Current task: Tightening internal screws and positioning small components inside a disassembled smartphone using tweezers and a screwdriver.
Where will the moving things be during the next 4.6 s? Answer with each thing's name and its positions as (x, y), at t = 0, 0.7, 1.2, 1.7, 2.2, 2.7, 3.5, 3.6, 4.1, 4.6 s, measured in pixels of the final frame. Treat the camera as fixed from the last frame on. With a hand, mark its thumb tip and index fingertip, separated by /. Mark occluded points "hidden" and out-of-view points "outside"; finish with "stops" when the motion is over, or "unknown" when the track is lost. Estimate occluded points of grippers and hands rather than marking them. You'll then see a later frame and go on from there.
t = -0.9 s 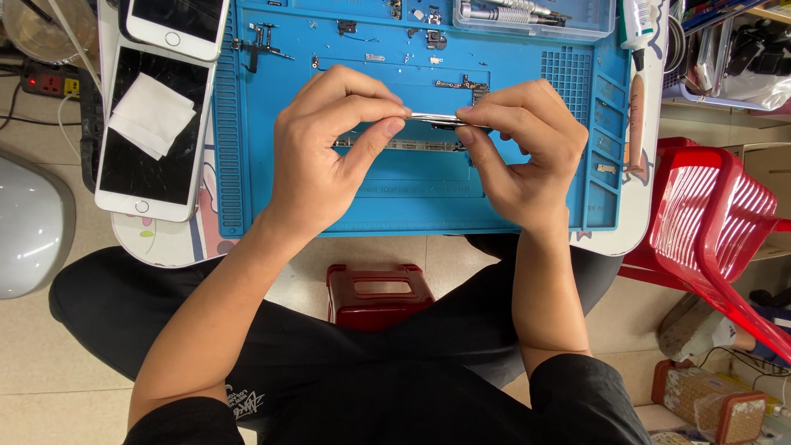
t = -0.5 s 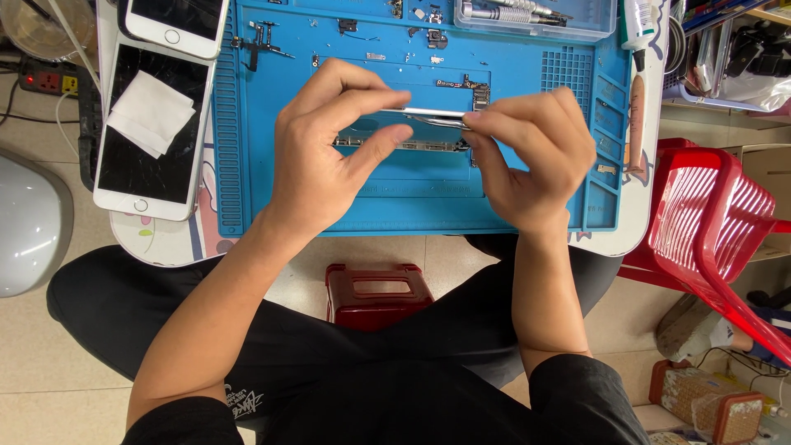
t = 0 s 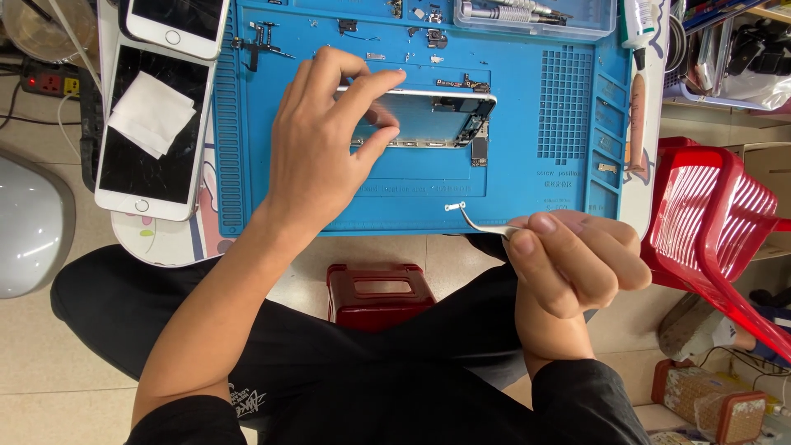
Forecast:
curved metal tweezers: (501, 230) (430, 155) (426, 154) (429, 146) stops
small silver metal bracket: (455, 206) (393, 142) (389, 144) hidden hidden hidden hidden hidden hidden hidden
left hand: (390, 119)/(397, 80) (384, 134)/(396, 81) (379, 127)/(398, 83) (371, 127)/(396, 85) (385, 146)/(396, 102) (370, 131)/(394, 99) stops
right hand: (526, 230)/(522, 240) (455, 144)/(430, 153) (448, 143)/(427, 152) (445, 145)/(442, 147) (446, 140)/(440, 143) (444, 142)/(438, 144) (443, 146)/(435, 150) (442, 147)/(436, 151) (444, 146)/(437, 148) (445, 144)/(438, 145)

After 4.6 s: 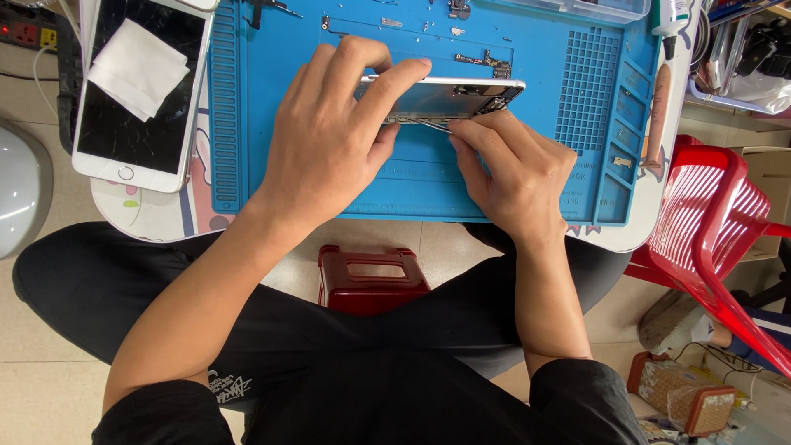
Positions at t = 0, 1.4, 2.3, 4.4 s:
curved metal tweezers: (441, 127) (437, 130) (539, 128) hidden
left hand: (380, 107)/(416, 68) (380, 108)/(418, 62) (386, 111)/(419, 50) (382, 104)/(375, 133)
right hand: (461, 125)/(455, 126) (453, 127)/(449, 130) (553, 142)/(518, 156) outside

